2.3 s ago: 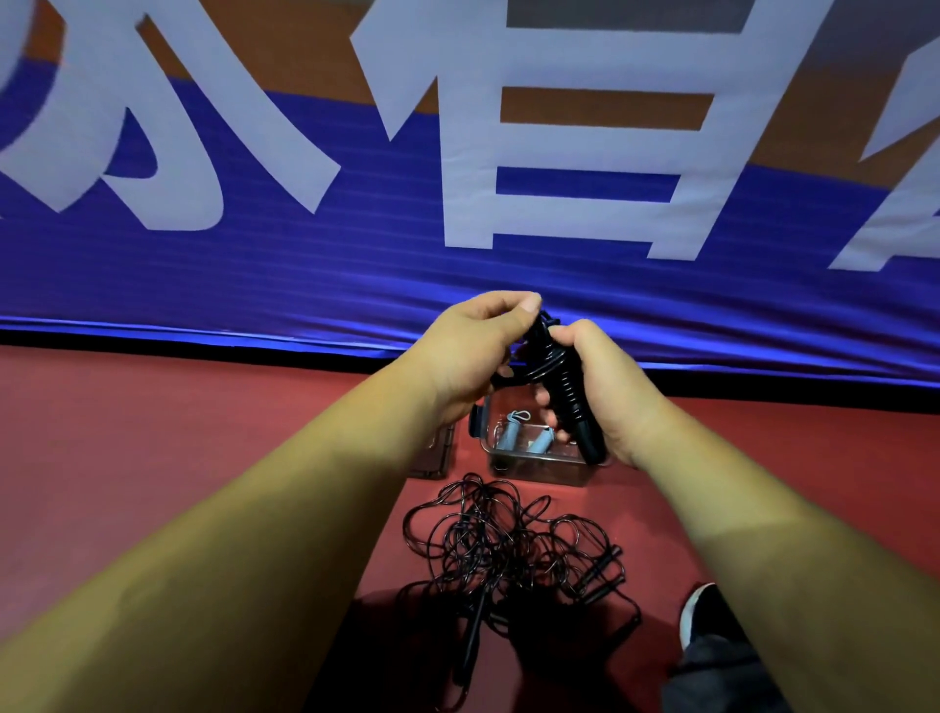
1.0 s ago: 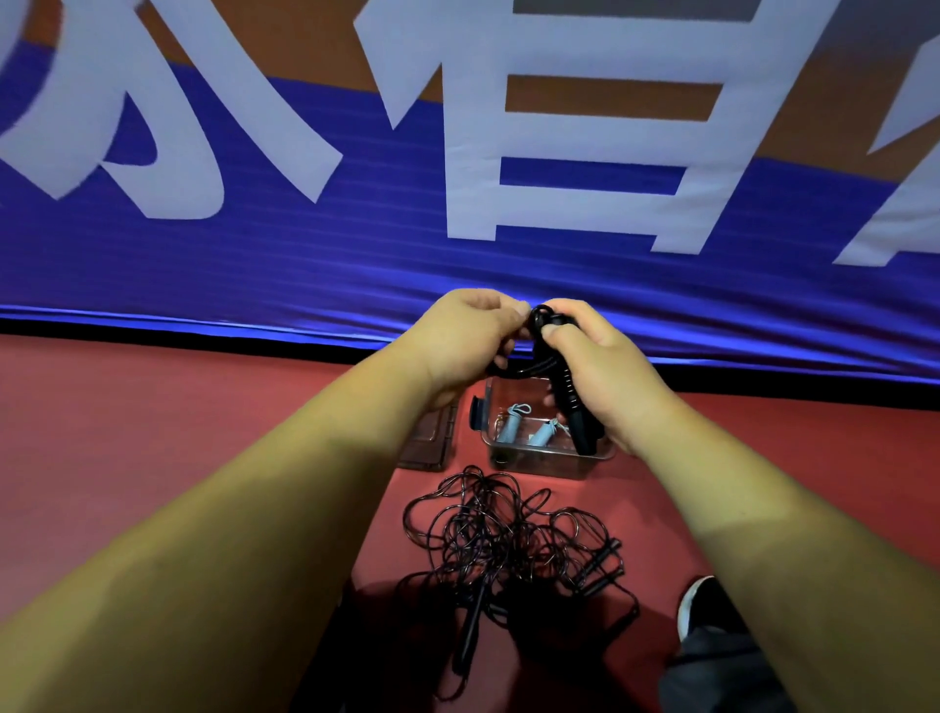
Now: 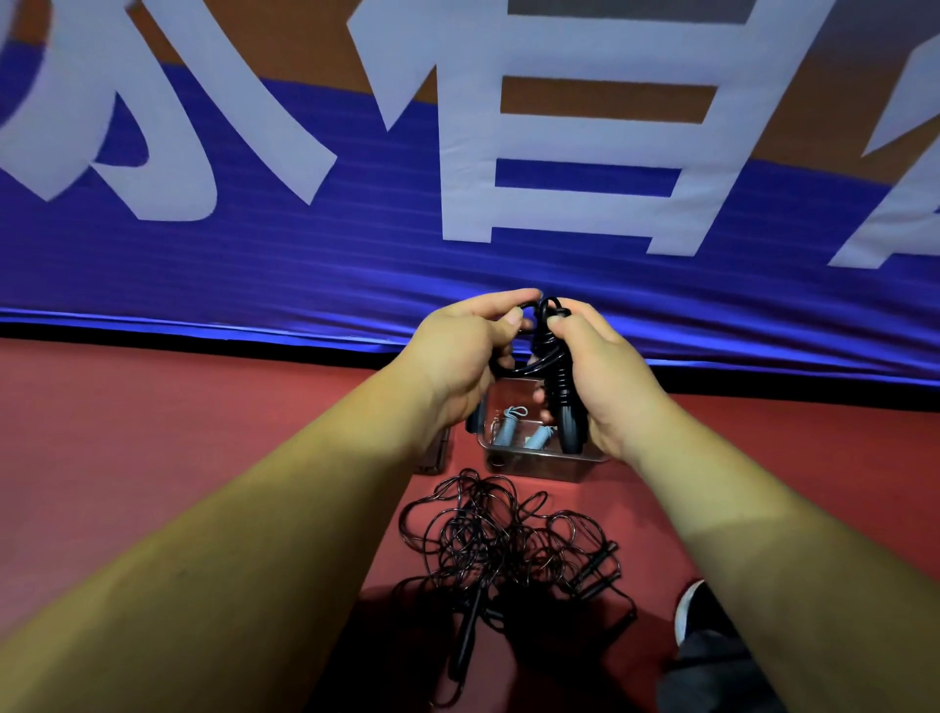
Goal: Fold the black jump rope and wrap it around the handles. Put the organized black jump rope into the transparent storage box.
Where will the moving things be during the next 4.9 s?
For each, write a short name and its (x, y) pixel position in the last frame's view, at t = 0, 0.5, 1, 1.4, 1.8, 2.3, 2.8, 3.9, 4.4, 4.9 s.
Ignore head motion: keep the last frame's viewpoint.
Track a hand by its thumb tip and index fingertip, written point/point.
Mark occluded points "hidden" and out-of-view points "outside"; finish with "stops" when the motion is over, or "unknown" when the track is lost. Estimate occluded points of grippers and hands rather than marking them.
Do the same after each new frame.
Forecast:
black jump rope: (558, 370) (552, 379) (554, 378) (547, 387) (556, 400) (555, 408) (552, 404) (573, 429) (560, 431) (545, 428)
left hand: (514, 321)/(534, 302) (516, 325)/(508, 327) (513, 323)/(531, 315) (520, 321)/(523, 301) (530, 349)/(526, 340) (542, 309)/(542, 309) (482, 323)/(495, 319) (559, 435)/(567, 416) (533, 436)/(542, 440) (525, 447)/(522, 451)
right hand: (550, 320)/(530, 305) (540, 327)/(519, 316) (528, 326)/(522, 314) (509, 348)/(519, 326) (503, 385)/(519, 366) (507, 402)/(528, 405) (525, 410)/(542, 380) (562, 416)/(575, 427) unknown

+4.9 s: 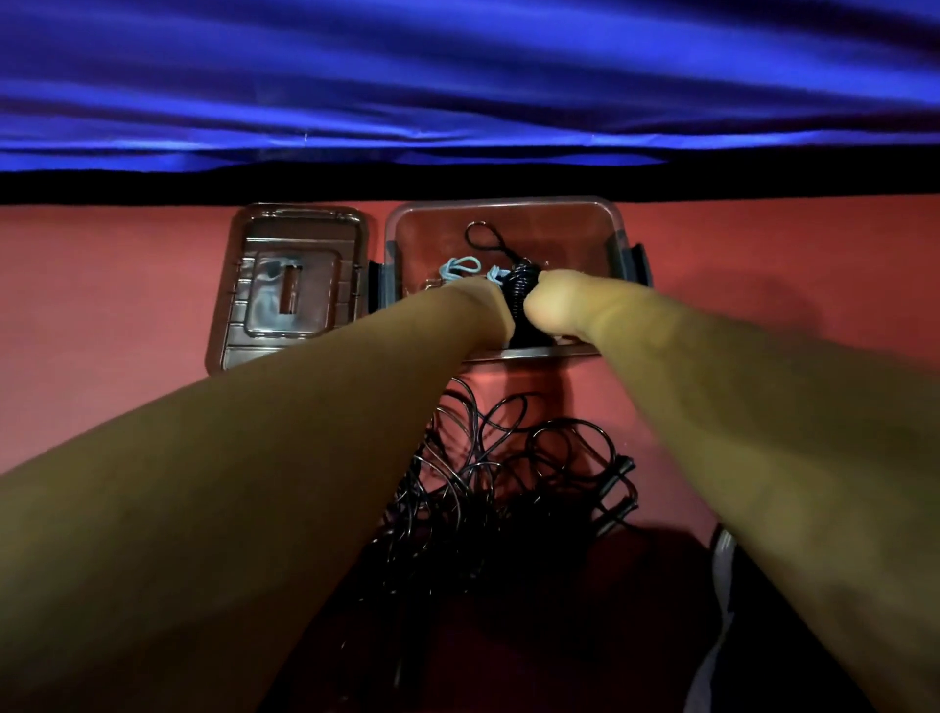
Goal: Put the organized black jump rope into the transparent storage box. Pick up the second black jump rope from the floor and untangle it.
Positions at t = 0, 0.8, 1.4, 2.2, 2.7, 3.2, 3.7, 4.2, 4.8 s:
black jump rope: (520, 297) (548, 339) stops
black jump rope: hidden hidden (549, 585) (559, 559) outside hidden hidden hidden hidden
left hand: (485, 335)/(481, 339) (453, 520)/(462, 527) (526, 620)/(543, 574) (570, 574)/(567, 583) outside/(494, 702) unknown
right hand: (543, 289)/(531, 291) (530, 506)/(525, 494) (576, 585)/(561, 583) (590, 501)/(576, 529) (629, 514)/outside unknown

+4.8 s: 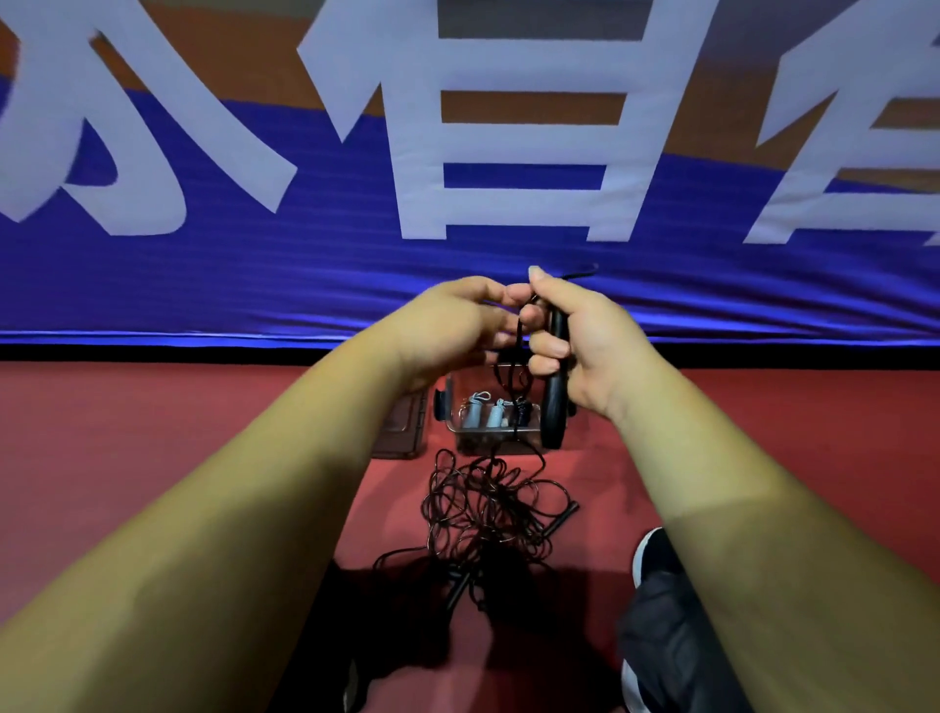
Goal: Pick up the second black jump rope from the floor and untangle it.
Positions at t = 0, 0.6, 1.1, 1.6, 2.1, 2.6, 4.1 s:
black jump rope: (543, 370) (558, 361) (531, 379) (546, 356) (570, 349) (566, 349) (581, 387)
left hand: (507, 336)/(522, 312) (523, 320)/(524, 350) (452, 237)/(474, 250) (517, 343)/(528, 341) (417, 270)/(439, 295) (468, 373)/(459, 378) (312, 259)/(403, 268)
right hand: (528, 274)/(513, 295) (564, 282)/(555, 289) (504, 315)/(487, 329) (557, 262)/(535, 264) (620, 272)/(604, 268) (598, 253)/(580, 254) (566, 361)/(554, 369)

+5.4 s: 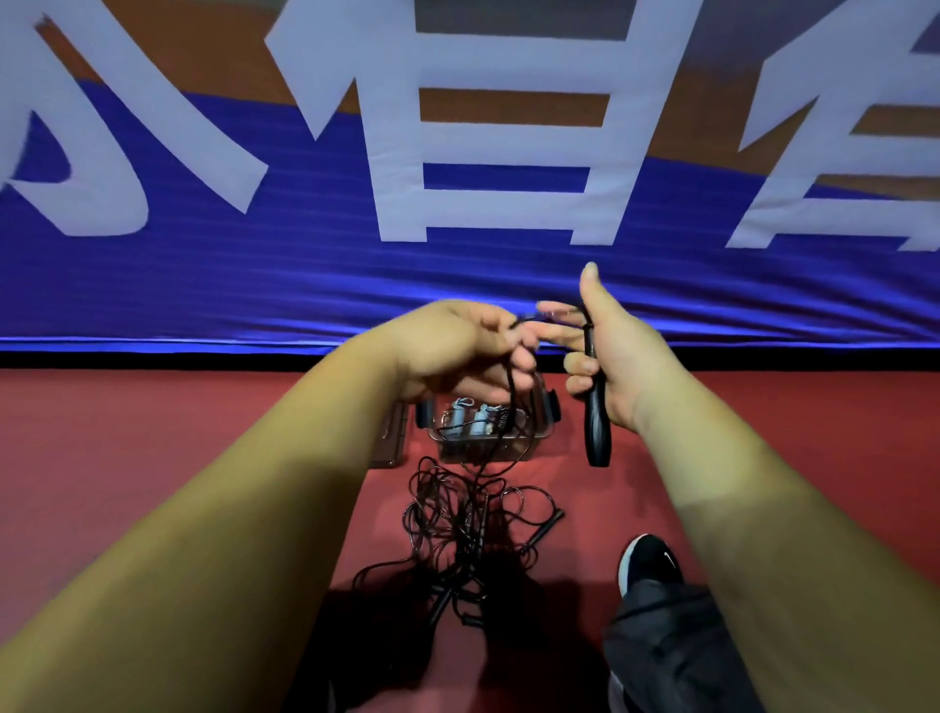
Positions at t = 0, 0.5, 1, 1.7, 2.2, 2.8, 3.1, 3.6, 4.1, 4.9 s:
black jump rope: (573, 385) (554, 390) (552, 376) (530, 381) (531, 392) (519, 391) (526, 390) (532, 399) (528, 402) (506, 391)
left hand: (517, 338)/(532, 346) (437, 247)/(463, 255) (508, 341)/(523, 350) (468, 368)/(500, 362) (480, 277)/(487, 280) (471, 328)/(486, 325) (492, 413)/(508, 408) (496, 336)/(499, 355) (482, 292)/(481, 319) (479, 272)/(486, 291)
right hand: (590, 265)/(539, 310) (511, 333)/(510, 342) (564, 265)/(546, 279) (519, 283)/(509, 292) (514, 300)/(497, 330) (510, 302)/(497, 323) (530, 289)/(517, 304) (553, 296)/(529, 309) (505, 353)/(508, 372) (479, 363)/(485, 358)

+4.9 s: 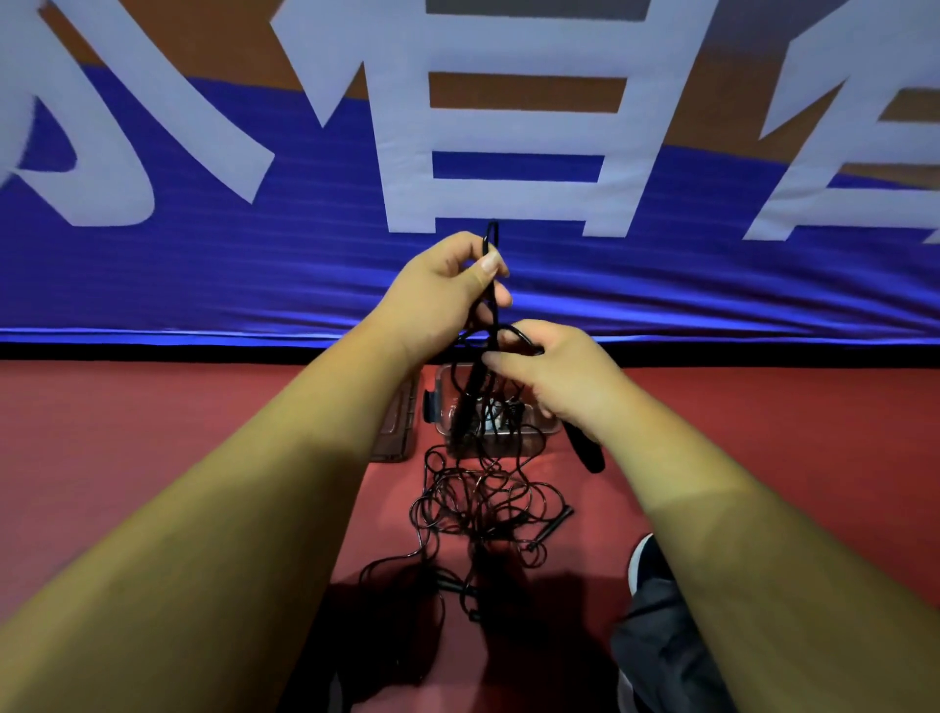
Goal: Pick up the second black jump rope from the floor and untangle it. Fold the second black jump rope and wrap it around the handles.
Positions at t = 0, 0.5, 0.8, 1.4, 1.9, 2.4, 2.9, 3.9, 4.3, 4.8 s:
black jump rope: (517, 385) (522, 394) (501, 380) (519, 386) (486, 398) (522, 419) (529, 429) (516, 317) (501, 310) (496, 296)
left hand: (491, 261)/(497, 281) (457, 249)/(470, 263) (395, 222)/(417, 225) (449, 265)/(465, 267) (420, 291)/(435, 275) (415, 333)/(414, 339) (488, 358)/(507, 344) (473, 287)/(501, 280) (467, 266)/(499, 264) (480, 245)/(494, 248)
right hand: (489, 357)/(495, 351) (492, 328)/(508, 351) (528, 378)/(538, 395) (513, 351)/(498, 333) (443, 359)/(456, 346) (486, 379)/(480, 349) (498, 396)/(499, 368) (514, 341)/(532, 359) (500, 348)/(500, 336) (490, 330)/(506, 333)

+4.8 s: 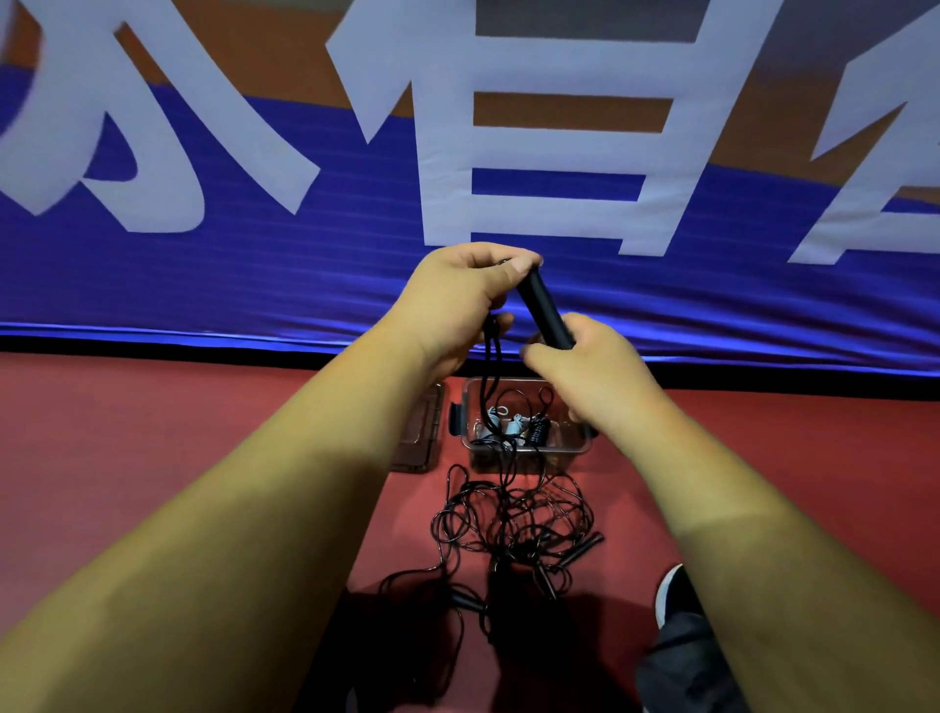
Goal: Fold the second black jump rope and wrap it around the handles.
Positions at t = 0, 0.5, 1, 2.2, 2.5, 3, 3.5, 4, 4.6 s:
black jump rope: (538, 316) (551, 295) (541, 284) (547, 310) (555, 311) (619, 286) (642, 277) (571, 308) (497, 458)
left hand: (524, 265)/(538, 268) (519, 253)/(521, 252) (507, 293)/(512, 290) (533, 285)/(525, 279) (541, 282)/(536, 265) (528, 432)/(565, 418) (536, 358)/(552, 367) (492, 311)/(521, 310) (517, 441)/(550, 409)
right hand: (529, 349)/(545, 353) (554, 320)/(558, 326) (504, 328)/(516, 296) (498, 349)/(507, 339) (506, 348)/(519, 345) (566, 294)/(563, 302) (594, 278)/(589, 266) (524, 345)/(524, 330) (526, 533)/(521, 538)

